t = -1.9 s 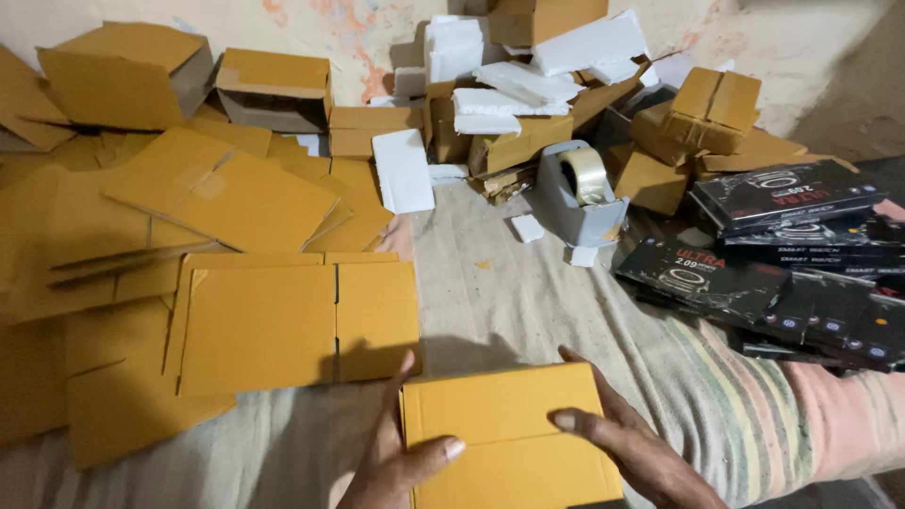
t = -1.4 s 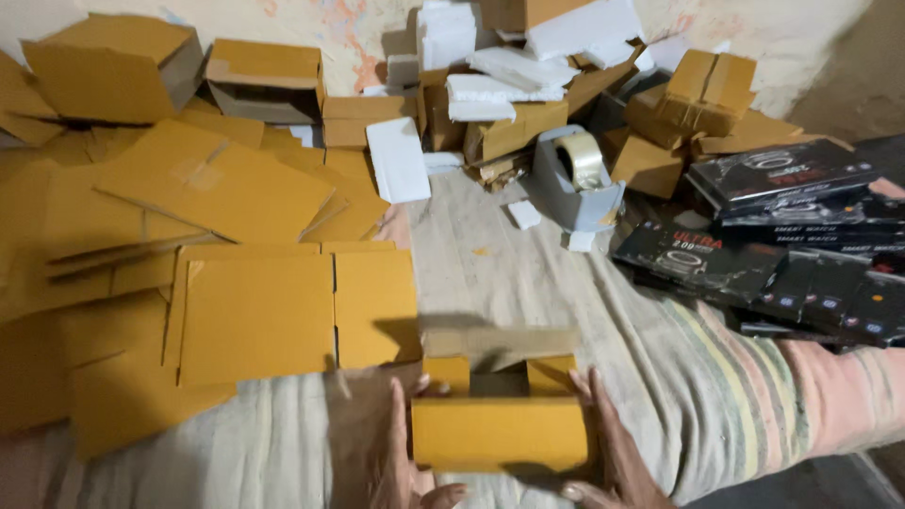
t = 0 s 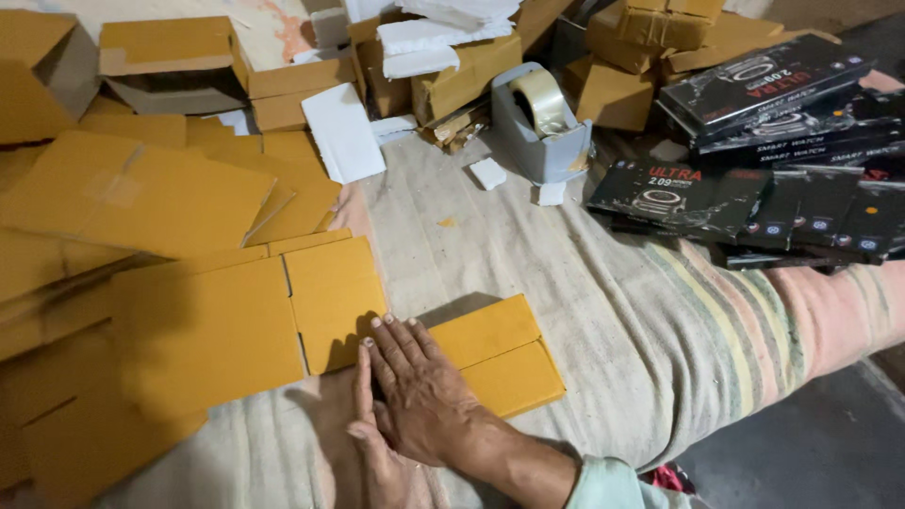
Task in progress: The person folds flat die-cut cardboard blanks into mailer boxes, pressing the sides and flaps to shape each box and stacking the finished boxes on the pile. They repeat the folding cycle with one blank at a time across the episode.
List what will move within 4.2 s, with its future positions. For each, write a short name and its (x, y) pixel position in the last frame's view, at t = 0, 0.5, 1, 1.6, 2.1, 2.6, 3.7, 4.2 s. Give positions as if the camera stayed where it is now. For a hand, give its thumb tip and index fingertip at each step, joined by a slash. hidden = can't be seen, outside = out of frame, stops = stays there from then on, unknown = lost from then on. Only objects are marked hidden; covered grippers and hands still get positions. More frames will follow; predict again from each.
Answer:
left hand: (349, 427)/(370, 348) (472, 368)/(439, 322) (454, 344)/(433, 308) (473, 323)/(461, 325) (511, 308)/(496, 305) (442, 335)/(431, 338) (423, 330)/(416, 339) (418, 334)/(414, 337)
right hand: (375, 407)/(377, 338) (517, 325)/(527, 281) (529, 315)/(529, 291) (531, 310)/(526, 295) (532, 305)/(528, 288) (500, 332)/(495, 302) (492, 325)/(494, 300) (478, 328)/(486, 313)

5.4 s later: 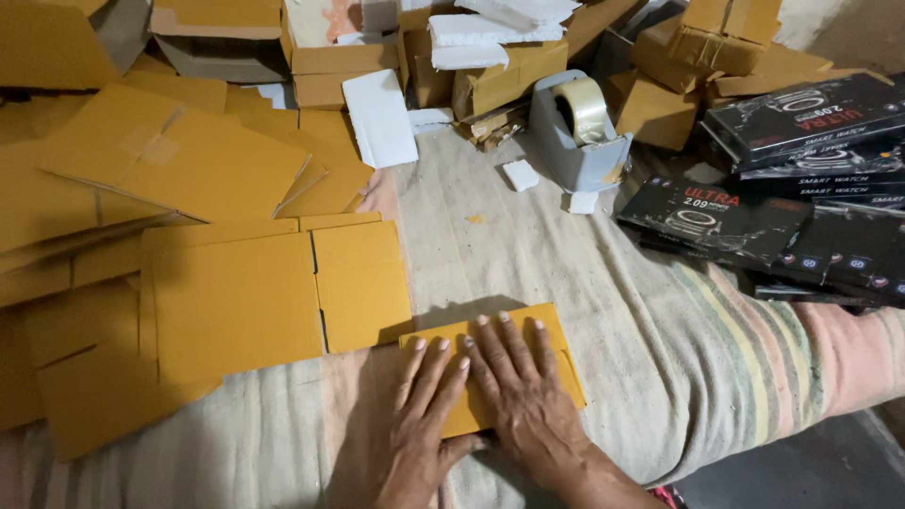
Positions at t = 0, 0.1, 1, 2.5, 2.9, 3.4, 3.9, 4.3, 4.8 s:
left hand: (482, 447)/(459, 362) (464, 447)/(444, 370) (454, 430)/(423, 373) (434, 361)/(413, 312) (460, 352)/(443, 305) (456, 367)/(440, 311) (455, 337)/(450, 313) (454, 354)/(443, 314) (474, 441)/(444, 354)
right hand: (476, 438)/(471, 337) (486, 420)/(469, 338) (519, 412)/(535, 329) (512, 329)/(522, 275) (487, 358)/(486, 303) (474, 355)/(478, 296) (469, 341)/(464, 313) (513, 324)/(528, 301) (492, 437)/(496, 323)

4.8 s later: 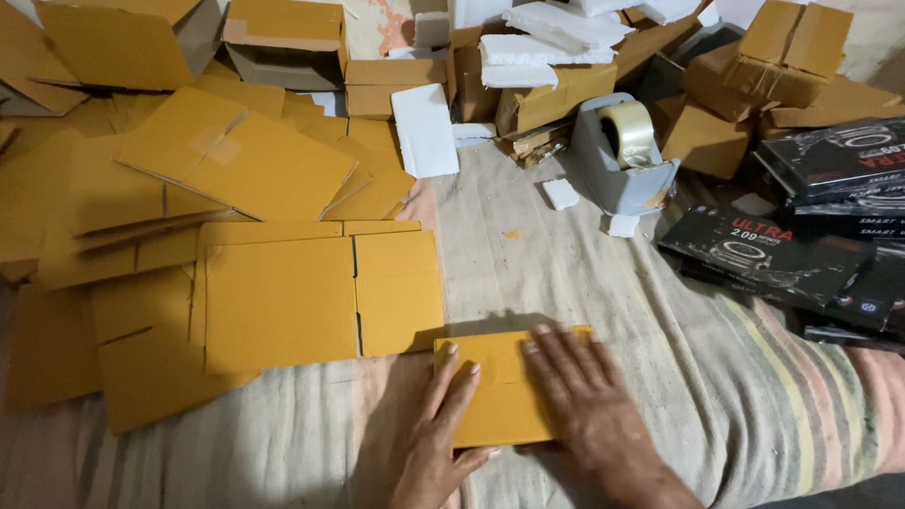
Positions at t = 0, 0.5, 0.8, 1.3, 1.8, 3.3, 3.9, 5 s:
yellow-brown cardboard box: (515, 386) (511, 382) (548, 302) hidden hidden hidden hidden hidden
yellow-brown cardboard box blank: (324, 300) (324, 300) (324, 300) (322, 290) (459, 341) (528, 369) (532, 383) (530, 357)
left hand: (498, 454)/(475, 364) (425, 425)/(422, 357) (416, 386)/(399, 361) (335, 333)/(367, 345) (450, 394)/(456, 400) (437, 343)/(438, 300) (395, 375)/(447, 339) (443, 338)/(451, 299)
right hand: (517, 453)/(529, 339) (582, 375)/(594, 345) (602, 343)/(600, 315) (456, 452)/(426, 424) (567, 354)/(554, 344) (608, 350)/(594, 296) (639, 365)/(572, 329) (562, 340)/(601, 279)

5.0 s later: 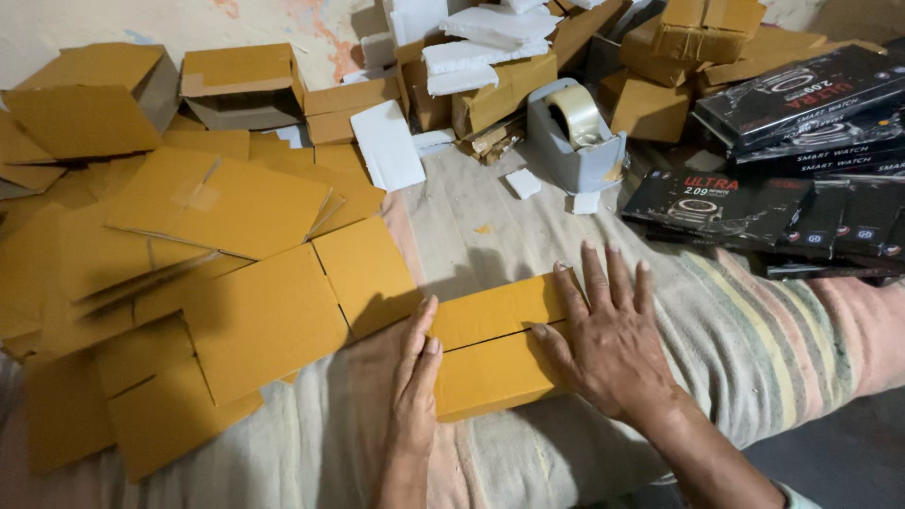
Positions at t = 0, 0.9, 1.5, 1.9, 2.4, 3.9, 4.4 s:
left hand: (428, 343)/(431, 305) (479, 331)/(450, 291) (463, 320)/(443, 289) (521, 313)/(511, 274) (514, 310)/(499, 296) (461, 325)/(457, 305) (476, 318)/(469, 314)
right hand: (538, 326)/(566, 261) (541, 320)/(548, 268) (563, 322)/(548, 271) (559, 325)/(552, 271) (557, 319)/(551, 267) (468, 312)/(475, 293) (487, 307)/(503, 301)

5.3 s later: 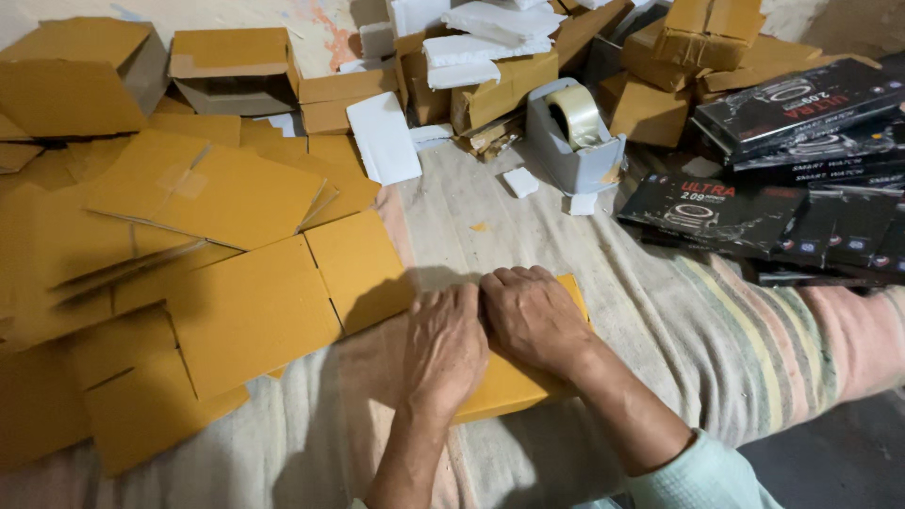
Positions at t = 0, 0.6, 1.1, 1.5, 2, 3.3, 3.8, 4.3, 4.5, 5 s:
left hand: (474, 309)/(470, 303) (467, 304)/(458, 307) (472, 304)/(465, 287) (503, 413)/(456, 331) (492, 404)/(472, 328) (467, 344)/(438, 298) (466, 327)/(451, 296) (465, 318)/(461, 312) (467, 317)/(461, 308) (469, 319)/(456, 280)
right hand: (483, 305)/(499, 301) (501, 292)/(513, 289) (487, 376)/(492, 280) (514, 402)/(495, 300) (521, 373)/(505, 307) (510, 334)/(519, 276) (507, 314)/(516, 277) (491, 318)/(501, 306) (484, 311)/(497, 297) (490, 328)/(497, 273)

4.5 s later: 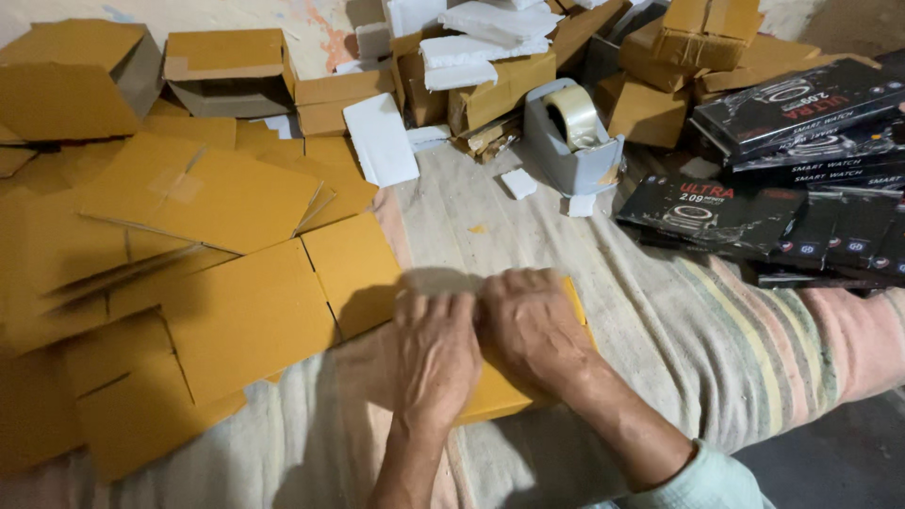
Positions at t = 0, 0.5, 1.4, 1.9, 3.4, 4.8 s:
left hand: (465, 319)/(459, 310) (467, 322)/(453, 282) (448, 340)/(414, 293) (454, 342)/(428, 288) (465, 338)/(443, 293) (488, 387)/(455, 335)
right hand: (482, 313)/(494, 299) (488, 330)/(495, 274) (526, 327)/(535, 265) (525, 328)/(531, 266) (501, 330)/(510, 282) (512, 381)/(525, 311)

